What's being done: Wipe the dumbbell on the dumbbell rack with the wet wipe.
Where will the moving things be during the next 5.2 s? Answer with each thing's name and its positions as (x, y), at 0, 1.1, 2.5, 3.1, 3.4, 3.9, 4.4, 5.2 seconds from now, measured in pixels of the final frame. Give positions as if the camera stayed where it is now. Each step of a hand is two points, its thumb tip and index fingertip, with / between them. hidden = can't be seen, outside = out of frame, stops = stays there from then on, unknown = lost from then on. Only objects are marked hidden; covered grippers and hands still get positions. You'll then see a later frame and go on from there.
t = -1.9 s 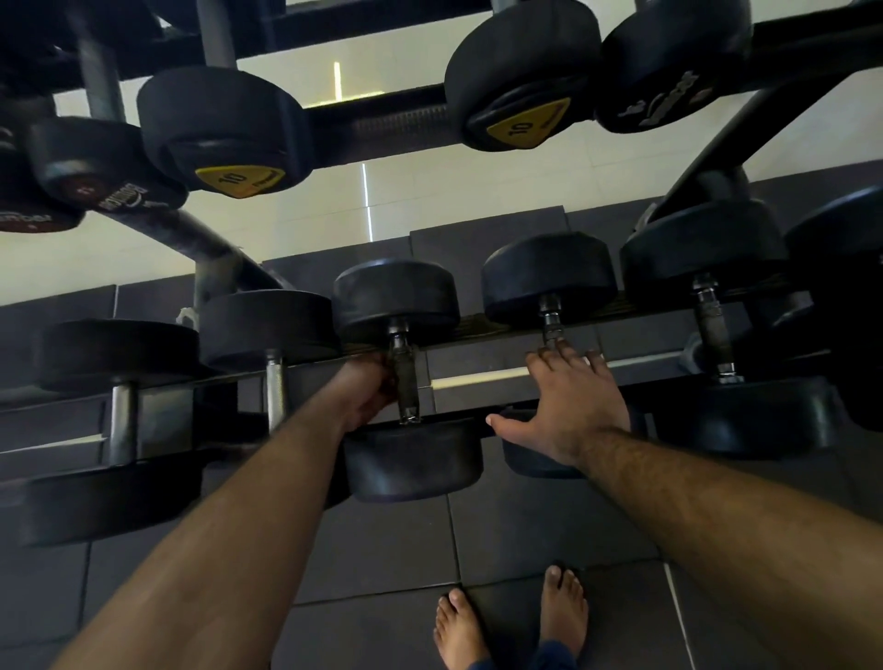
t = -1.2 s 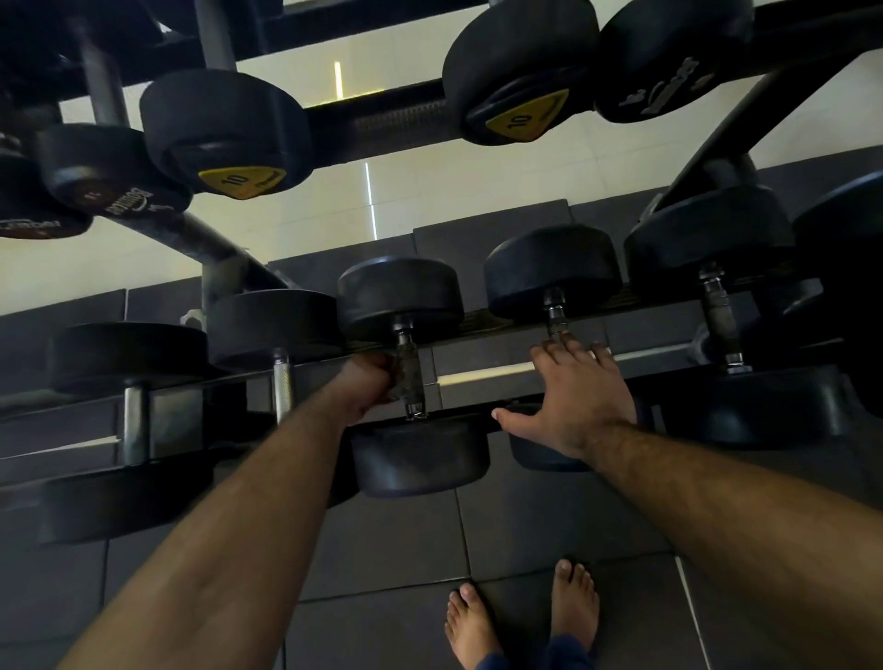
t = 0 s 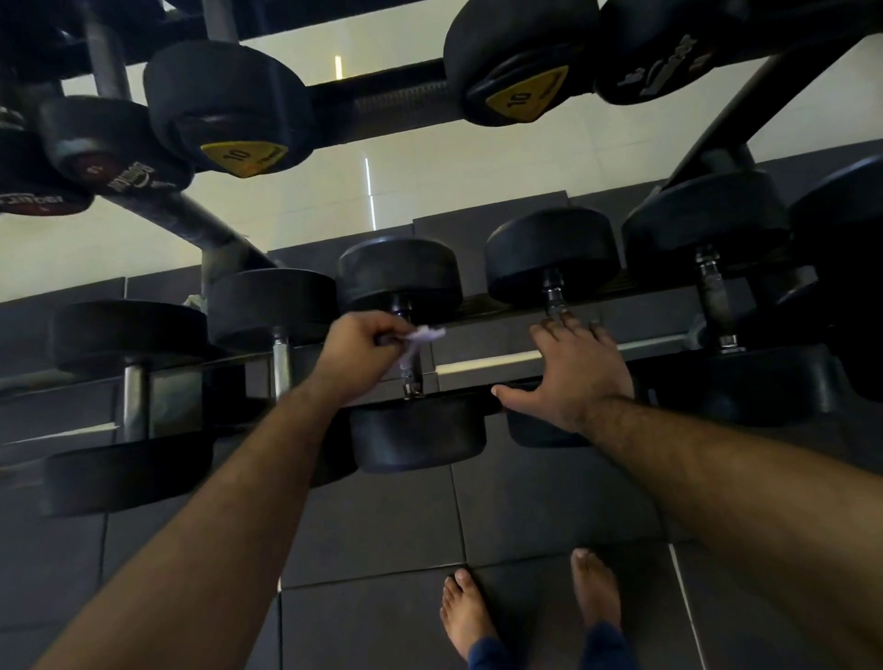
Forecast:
white wet wipe: (419, 340) (591, 305) hidden (594, 308) (590, 322) (584, 347) (577, 372) (577, 330)
left hand: (398, 348)/(410, 335) (573, 323)/(574, 297) (575, 360)/(583, 362) (572, 318)/(590, 310) (512, 329)/(521, 321) (573, 362)/(592, 370) (567, 365)/(581, 366) (553, 337)/(573, 322)
right hand: (490, 387)/(534, 324) (677, 387)/(681, 317) (672, 388)/(676, 322) stops

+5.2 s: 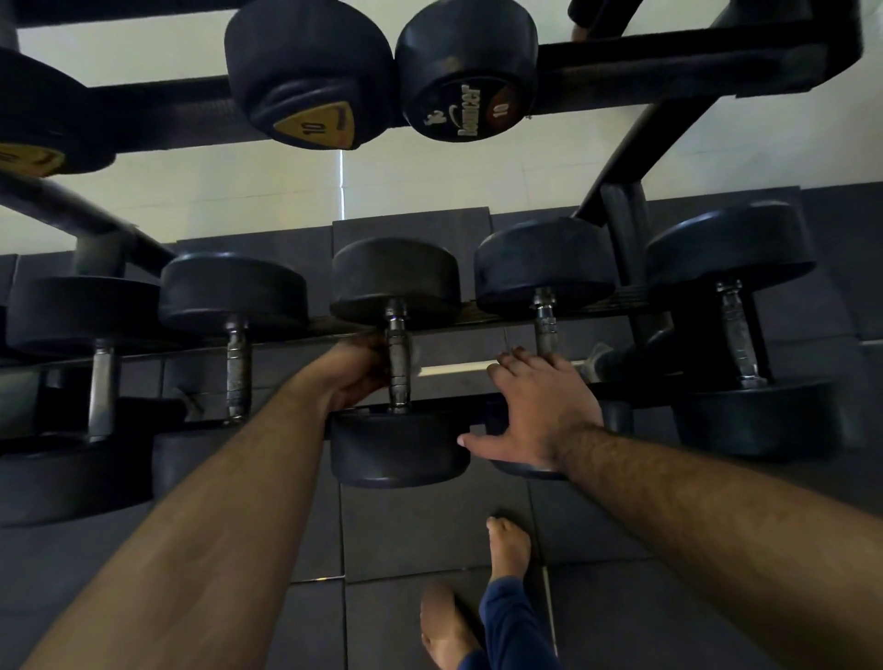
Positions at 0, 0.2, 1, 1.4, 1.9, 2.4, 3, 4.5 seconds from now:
white wet wipe: (413, 362) (374, 384) (400, 360) (419, 355) (421, 345) (524, 321) (565, 306) (576, 315)
left hand: (388, 367)/(407, 354) (360, 385)/(375, 380) (383, 373)/(397, 369) (396, 367)/(407, 359) (410, 331)/(414, 333) (518, 322)/(524, 319) (561, 329)/(560, 320) (561, 325)/(577, 312)
right hand: (459, 437)/(493, 365) (460, 439)/(494, 365) (457, 438)/(492, 365) (458, 438)/(493, 364) (461, 434)/(492, 353) (681, 380)/(712, 323) (710, 405)/(719, 349) (708, 409)/(721, 356)

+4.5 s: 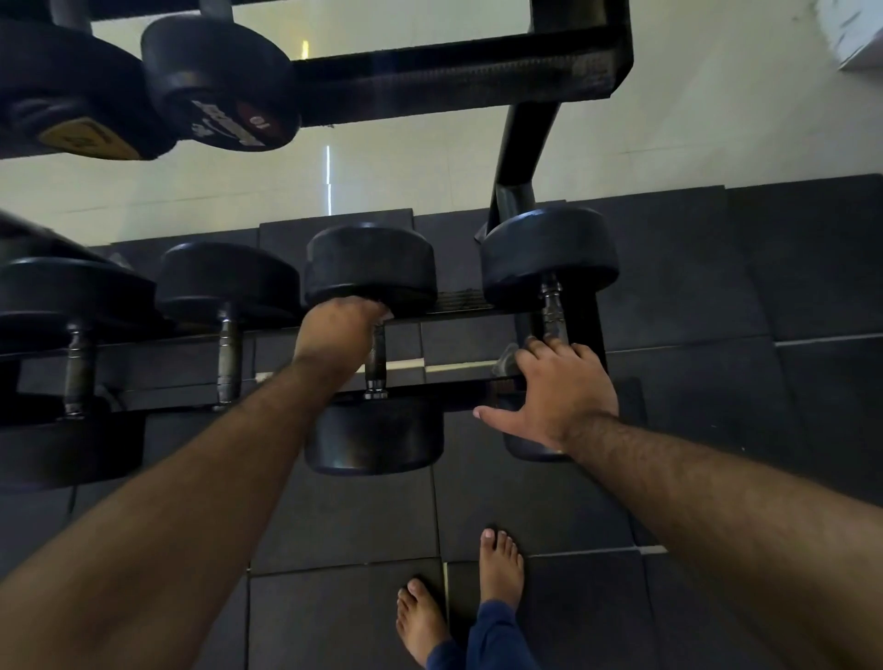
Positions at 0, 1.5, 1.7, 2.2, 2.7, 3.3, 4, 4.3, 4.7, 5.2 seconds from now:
white wet wipe: (382, 316) (346, 328) (360, 366) (359, 385) (357, 386) (383, 355) (416, 346) (496, 334) (551, 291) (579, 328)
left hand: (363, 327)/(387, 313) (340, 339)/(350, 318) (361, 367)/(379, 351) (364, 377)/(388, 366) (358, 385)/(377, 382) (374, 356)/(388, 356) (401, 342)/(411, 341) (486, 332)/(490, 328) (540, 297)/(537, 290) (571, 335)/(568, 333)
right hand: (472, 408)/(522, 357) (472, 409)/(521, 364) (472, 407)/(521, 364) (472, 408)/(522, 364) (471, 408)/(520, 361) (470, 409)/(521, 363) (470, 409)/(518, 332) (511, 418)/(553, 297) (615, 385)/(626, 230) (650, 398)/(628, 236)

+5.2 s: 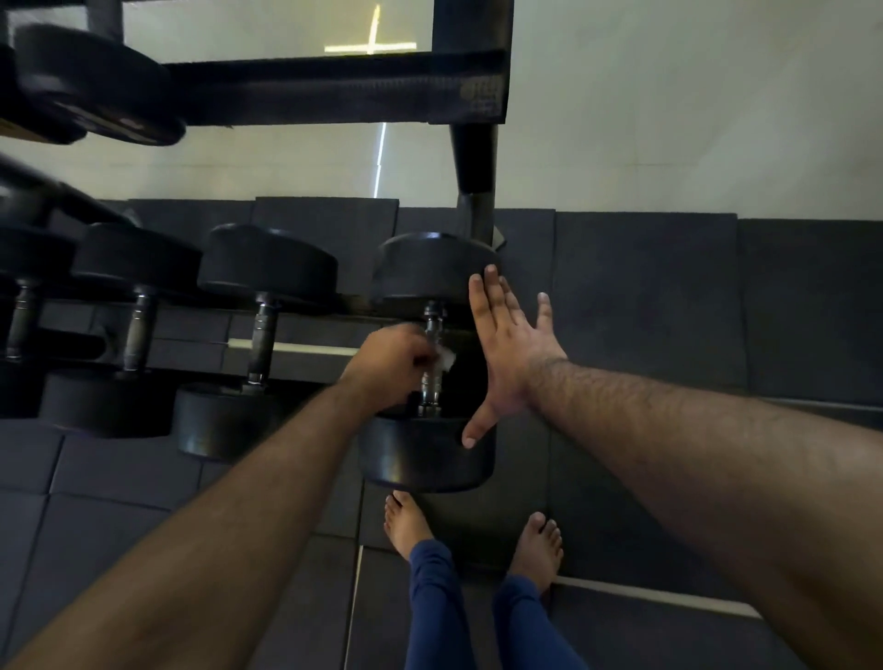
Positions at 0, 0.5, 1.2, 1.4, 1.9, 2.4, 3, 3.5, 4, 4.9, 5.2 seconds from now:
white wet wipe: (441, 359) (453, 381) (407, 345) (409, 358) (415, 389) (432, 391) (425, 332) (438, 320) (471, 370) (374, 388) (448, 331)
left hand: (428, 365)/(433, 362) (446, 368)/(451, 369) (400, 339)/(400, 336) (413, 370)/(418, 377) (421, 381)/(435, 383) (408, 392)/(439, 386) (414, 330)/(417, 329) (405, 354)/(425, 348) (456, 378)/(473, 382) (378, 375)/(395, 379) (426, 360)/(450, 350)

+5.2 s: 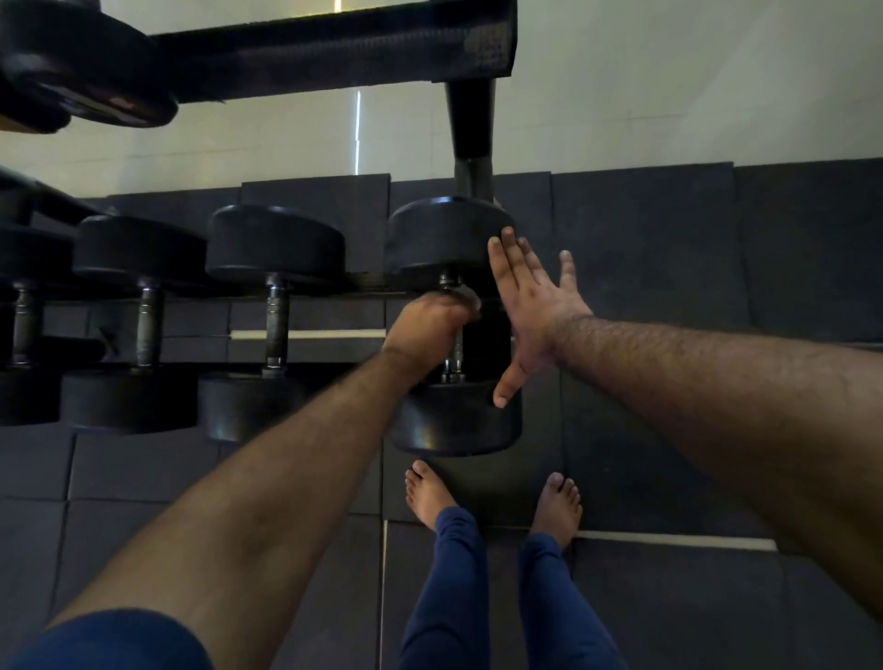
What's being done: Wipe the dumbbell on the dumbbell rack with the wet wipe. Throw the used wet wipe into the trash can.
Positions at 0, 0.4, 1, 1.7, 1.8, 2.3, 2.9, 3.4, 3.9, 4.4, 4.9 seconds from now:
white wet wipe: (466, 297) (447, 306) (408, 325) hidden hidden hidden hidden hidden outside outside outside
left hand: (447, 328)/(470, 316) (437, 313)/(452, 315) (401, 315)/(405, 310) unknown
right hand: (488, 408)/(500, 239) (487, 409)/(500, 239) (461, 362)/(474, 259) unknown

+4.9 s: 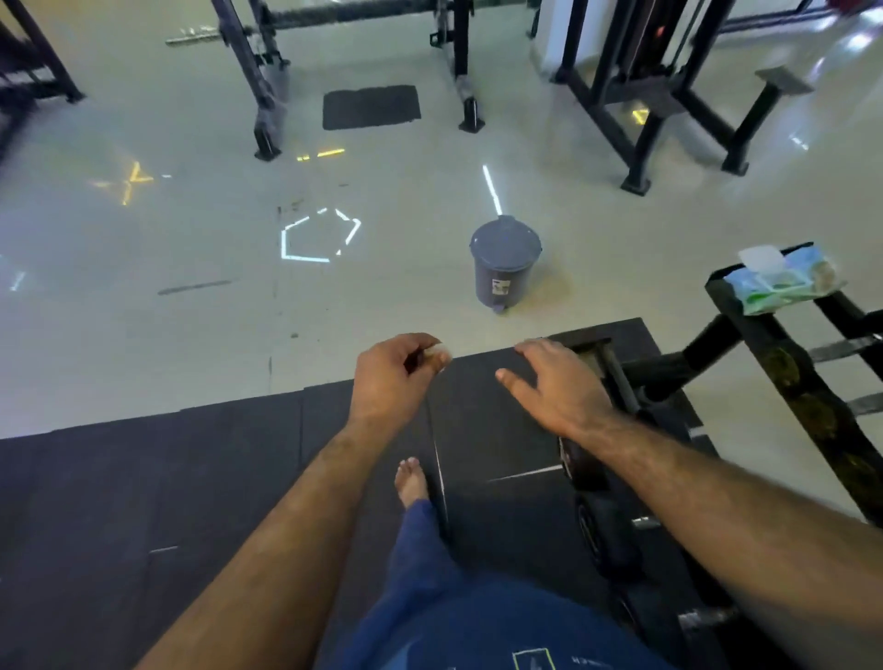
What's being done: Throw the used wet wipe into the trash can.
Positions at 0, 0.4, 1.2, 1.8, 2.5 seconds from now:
white wet wipe: (436, 352) (422, 193) (457, 134) (460, 130) (483, 173)
left hand: (444, 353)/(442, 352) (417, 195)/(424, 192) (455, 133)/(459, 137) (459, 129)/(463, 133) (488, 171)/(484, 174)
right hand: (501, 372)/(519, 351) (480, 229)/(499, 227) (513, 158)/(526, 161) (517, 154)/(531, 161) (509, 173)/(514, 181)

